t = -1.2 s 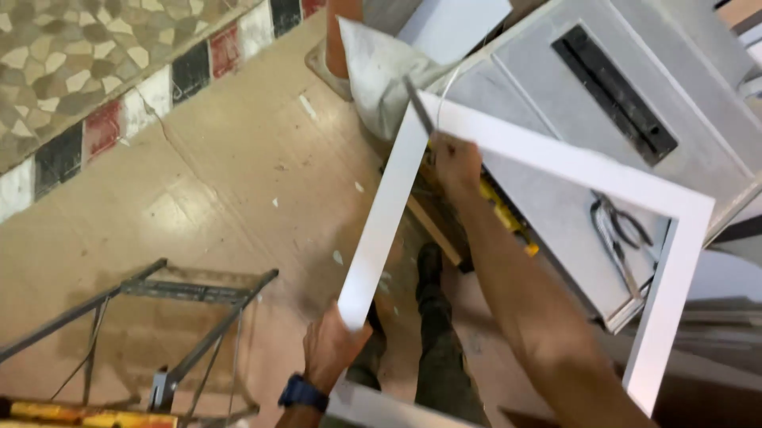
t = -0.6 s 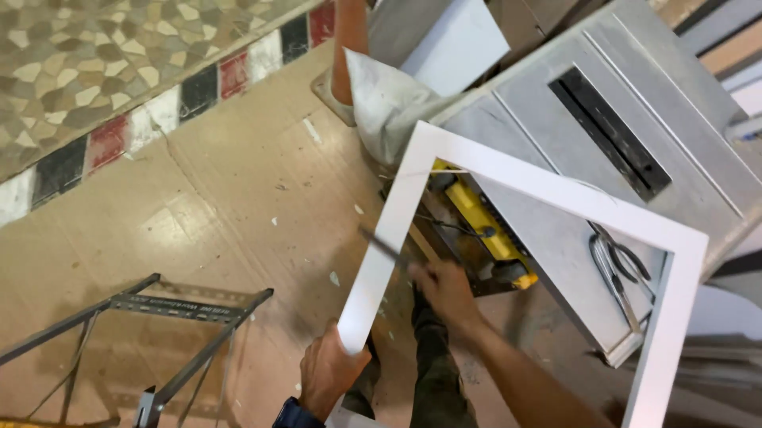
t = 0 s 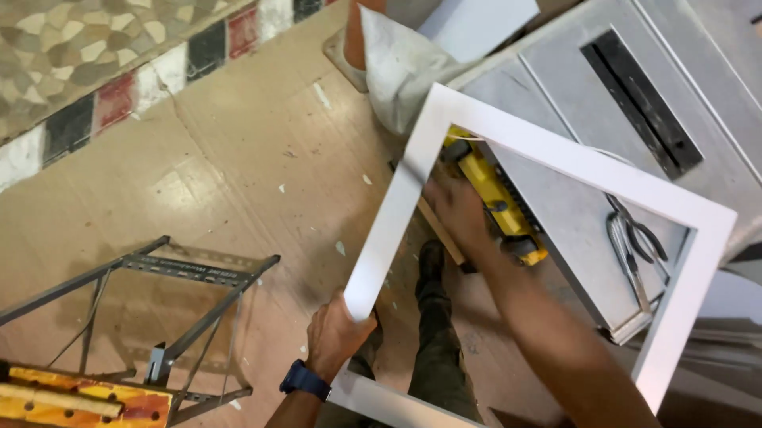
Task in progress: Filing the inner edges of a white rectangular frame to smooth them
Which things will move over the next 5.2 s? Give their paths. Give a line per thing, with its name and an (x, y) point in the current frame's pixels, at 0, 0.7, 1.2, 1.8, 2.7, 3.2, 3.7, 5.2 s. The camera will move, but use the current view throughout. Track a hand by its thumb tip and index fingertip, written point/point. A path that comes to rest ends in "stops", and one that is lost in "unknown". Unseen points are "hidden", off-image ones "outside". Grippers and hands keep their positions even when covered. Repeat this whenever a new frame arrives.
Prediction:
white rectangular frame: (580, 163) (581, 149) (555, 126) (537, 133) (512, 121) (505, 117) (498, 123) (496, 130)
flat metal hand file: (414, 175) (437, 371) (513, 374) (588, 385) (461, 315) (398, 215) (398, 247) (397, 233)
left hand: (370, 321)/(350, 305) (381, 314)/(359, 307) (416, 343)/(403, 348) (491, 381)/(488, 380) (377, 186)/(377, 170) (355, 188)/(368, 179) (351, 197)/(368, 190) (390, 228)/(389, 234)
right hand: (428, 182)/(443, 205) (444, 397)/(464, 410) (517, 395)/(535, 407) (577, 399)/(573, 405) (497, 332)/(503, 354) (434, 227)/(447, 246) (431, 261)/(445, 278) (428, 253)/(439, 274)

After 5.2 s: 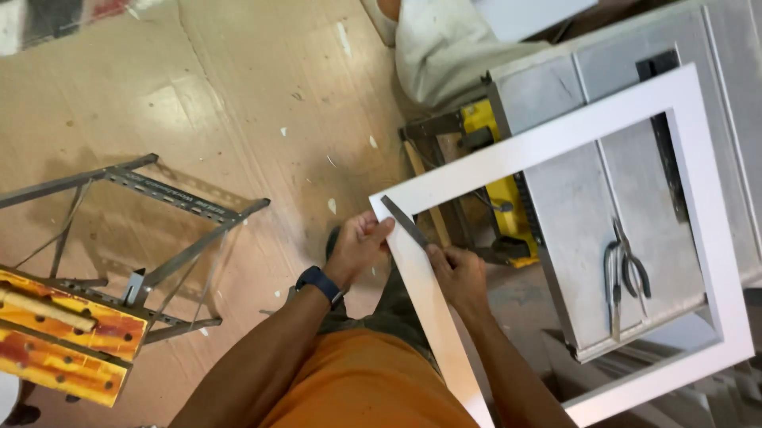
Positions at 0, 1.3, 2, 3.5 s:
flat metal hand file: (406, 222) (427, 208) (417, 211) (421, 166)
right hand: (432, 249)/(438, 272) (448, 240)/(444, 251) (439, 244)/(440, 262) (446, 196)/(455, 225)

